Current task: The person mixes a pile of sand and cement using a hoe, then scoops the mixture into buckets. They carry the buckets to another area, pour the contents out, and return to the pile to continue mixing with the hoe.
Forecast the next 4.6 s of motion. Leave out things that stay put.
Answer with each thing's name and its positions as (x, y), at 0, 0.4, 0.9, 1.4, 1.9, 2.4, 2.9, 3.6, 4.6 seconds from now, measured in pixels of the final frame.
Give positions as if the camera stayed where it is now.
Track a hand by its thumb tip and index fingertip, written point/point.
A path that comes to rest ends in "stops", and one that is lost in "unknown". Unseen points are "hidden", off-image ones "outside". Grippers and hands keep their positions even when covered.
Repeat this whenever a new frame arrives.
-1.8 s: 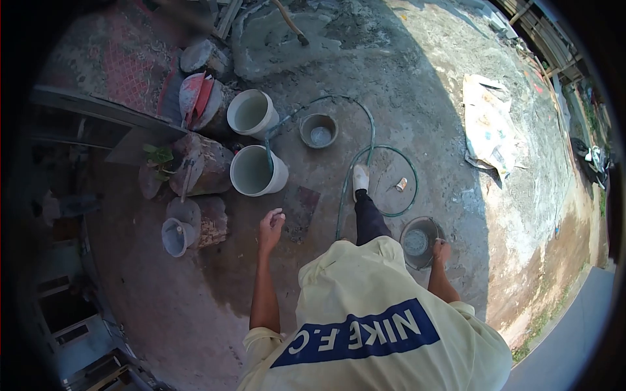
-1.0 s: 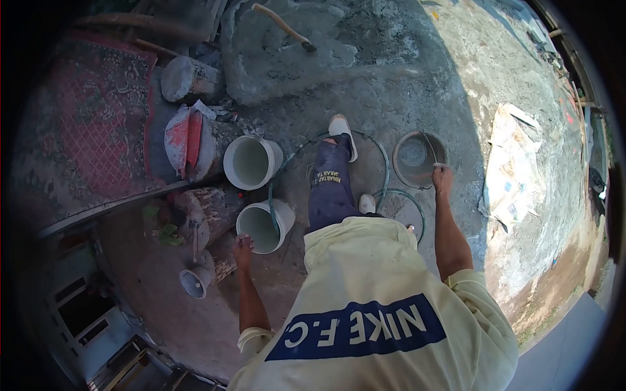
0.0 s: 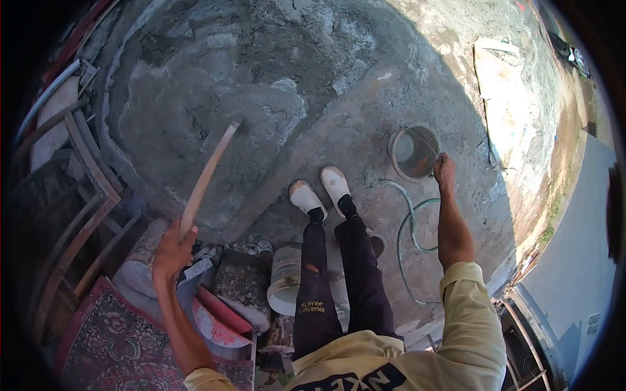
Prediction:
small gray bucket with wire handle: (414, 152) (417, 126) stops
hoe with wooden handle: (211, 166) (242, 182) (240, 182) (326, 198) (385, 217) (365, 199) (310, 201) (303, 207) (276, 250)
left hand: (197, 228)/(188, 226) (267, 264)/(257, 257) (265, 285)/(257, 277) (254, 302)/(248, 300) (332, 262)/(330, 254) (344, 232)/(337, 213) (240, 268)/(244, 236) (245, 371)/(239, 368) outside/(155, 386)
right hand: (439, 159)/(439, 159) (399, 148)/(405, 144) (236, 220)/(244, 216) (290, 225)/(293, 230) (376, 213)/(375, 216) (367, 185)/(369, 188) (309, 186)/(312, 191) (288, 190)/(293, 198) (267, 221)/(273, 231)

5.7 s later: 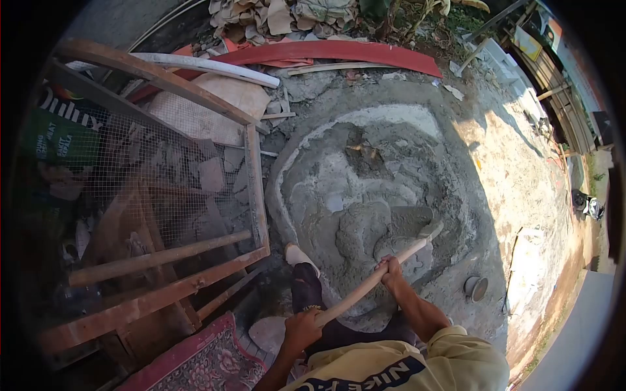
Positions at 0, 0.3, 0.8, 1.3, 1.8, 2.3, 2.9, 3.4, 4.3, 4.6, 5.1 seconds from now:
hoe with wooden handle: (384, 270) (382, 163) (378, 167) (370, 207) (370, 269) (367, 151) (350, 180) (367, 259) (395, 196) (388, 223) (385, 230)
left hand: (324, 323)/(319, 318) (362, 222)/(359, 219) (375, 211)/(374, 211) (373, 268)/(371, 268) (366, 342)/(361, 343) (345, 189)/(343, 183) (344, 234)/(339, 230) (368, 323)/(362, 319) (390, 250)/(388, 251) (381, 283)/(378, 285) (376, 298)/(369, 295)
right hand: (386, 256)/(387, 258) (377, 168)/(381, 165) (375, 178)/(381, 172) (363, 213)/(367, 214) (359, 286)/(362, 287) (363, 156)/(365, 156) (348, 188)/(356, 181) (362, 273)/(366, 274) (391, 209)/(396, 206) (379, 240)/(382, 240) (373, 252)/(374, 254)

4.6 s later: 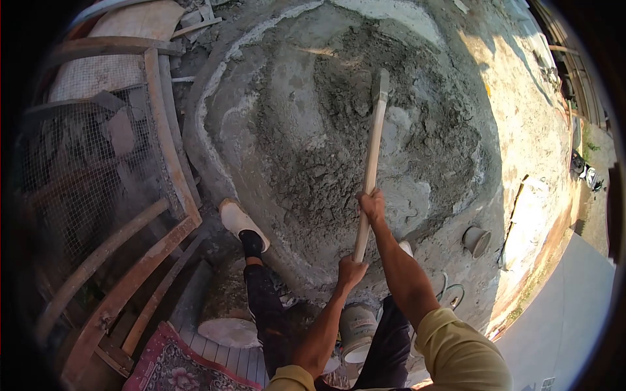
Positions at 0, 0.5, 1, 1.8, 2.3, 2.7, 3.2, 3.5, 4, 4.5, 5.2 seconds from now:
hoe with wooden handle: (372, 164) (368, 176) (352, 131) (327, 176) (257, 96) (287, 189) (364, 256) (408, 121) (400, 88) (370, 193) (376, 29)
left hand: (363, 264)/(358, 266) (355, 285)/(346, 280) (353, 221)/(344, 208) (295, 287)/(286, 274) (261, 184)/(254, 175) (323, 294)/(316, 288) (350, 373)/(343, 363) (373, 220)/(366, 211) (398, 164)/(394, 162) (369, 304)/(365, 303) (381, 80)/(378, 81)
right hand: (358, 194)/(362, 193) (348, 218)/(351, 221) (347, 146)/(358, 148) (315, 185)/(322, 186) (260, 102)/(266, 104) (286, 192)/(297, 190) (351, 274)/(359, 263) (395, 126)/(406, 118) (390, 109)/(406, 92) (360, 217)/(364, 213) (367, 60)/(386, 46)

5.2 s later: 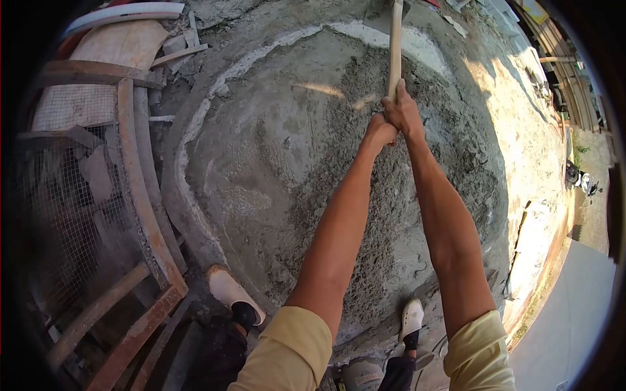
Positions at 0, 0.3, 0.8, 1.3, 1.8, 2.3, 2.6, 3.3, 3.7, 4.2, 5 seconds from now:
hoe with wooden handle: (395, 61) (387, 101) (371, 221) (376, 309) (369, 79) (355, 217) (358, 339) (410, 224) (371, 363) (454, 297) outside
left hand: (402, 127)/(397, 128) (385, 181)/(380, 180) (378, 344)/(371, 341) outside (354, 138)/(346, 124) (342, 349)/(333, 338) outside (370, 330)/(364, 320) outside (393, 386)/(388, 375) outside
right hand: (384, 101)/(406, 82) (376, 135)/(395, 109) (362, 239)/(369, 233) (364, 340)/(367, 339) (357, 101)/(359, 98) (339, 232)/(347, 234) (340, 352)/(346, 352) (405, 209)/(399, 224) (360, 360)/(360, 359) (439, 298)/(440, 297) outside

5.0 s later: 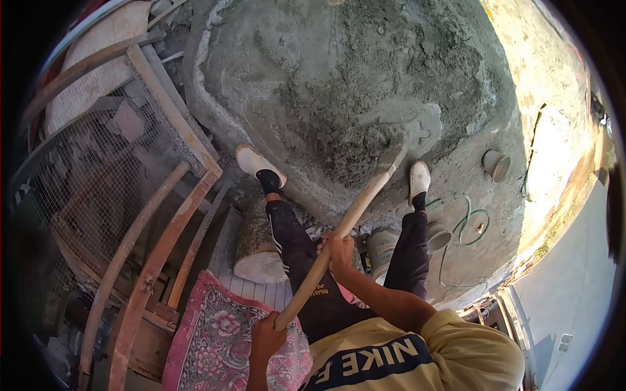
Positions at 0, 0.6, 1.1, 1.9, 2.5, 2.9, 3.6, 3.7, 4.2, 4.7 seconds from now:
hoe with wooden handle: (348, 220) (416, 168) (386, 174) (364, 183) (463, 191) (363, 209) (333, 270) (340, 264) (452, 184) (374, 205)
left hand: (287, 319)/(282, 314) (370, 238)/(367, 230) (340, 227)/(338, 216) (340, 272)/(334, 265) (412, 293)/(405, 284) (375, 284)/(368, 278) (287, 328)/(282, 324) (282, 316)/(278, 312) (410, 246)/(409, 232) (336, 254)/(334, 242)
right hand: (326, 230)/(329, 232) (405, 169)/(405, 172) (381, 167)/(382, 169) (353, 187)/(354, 188) (445, 192)/(448, 194) (360, 208)/(361, 210) (324, 266)/(326, 265) (326, 262)/(326, 261) (450, 168)/(450, 171) (377, 189)/(377, 190)

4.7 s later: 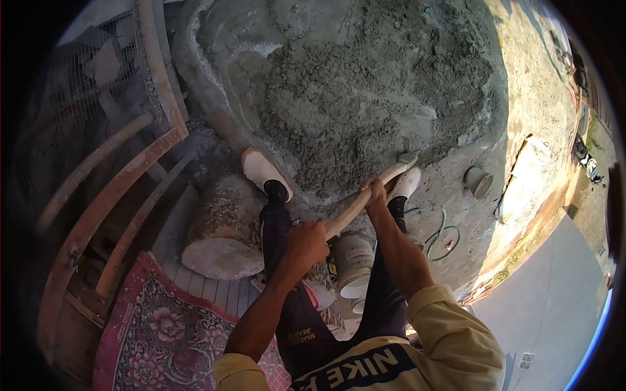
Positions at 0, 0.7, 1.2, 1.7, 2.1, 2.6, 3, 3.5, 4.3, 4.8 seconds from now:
hoe with wooden handle: (369, 194) (416, 179) (361, 205) (302, 239) (418, 174) (348, 208) (355, 227) (311, 234) (369, 207) (355, 218)
left hand: (321, 247)/(320, 231) (375, 248)/(371, 240) (345, 281)/(334, 270) (223, 335)/(222, 324) (371, 249)/(365, 240) (336, 293)/(326, 283) (347, 328)/(333, 319) (220, 319)/(217, 314) (337, 285)/(329, 271) (359, 310)/(345, 301)
right hand: (369, 179)/(369, 180) (405, 172)/(404, 176) (351, 200)/(351, 203) (292, 240)/(295, 241) (410, 169)/(409, 172) (342, 209)/(342, 212) (345, 215)/(346, 217) (296, 229)/(299, 231) (363, 201)/(362, 204) (341, 213)/(341, 215)

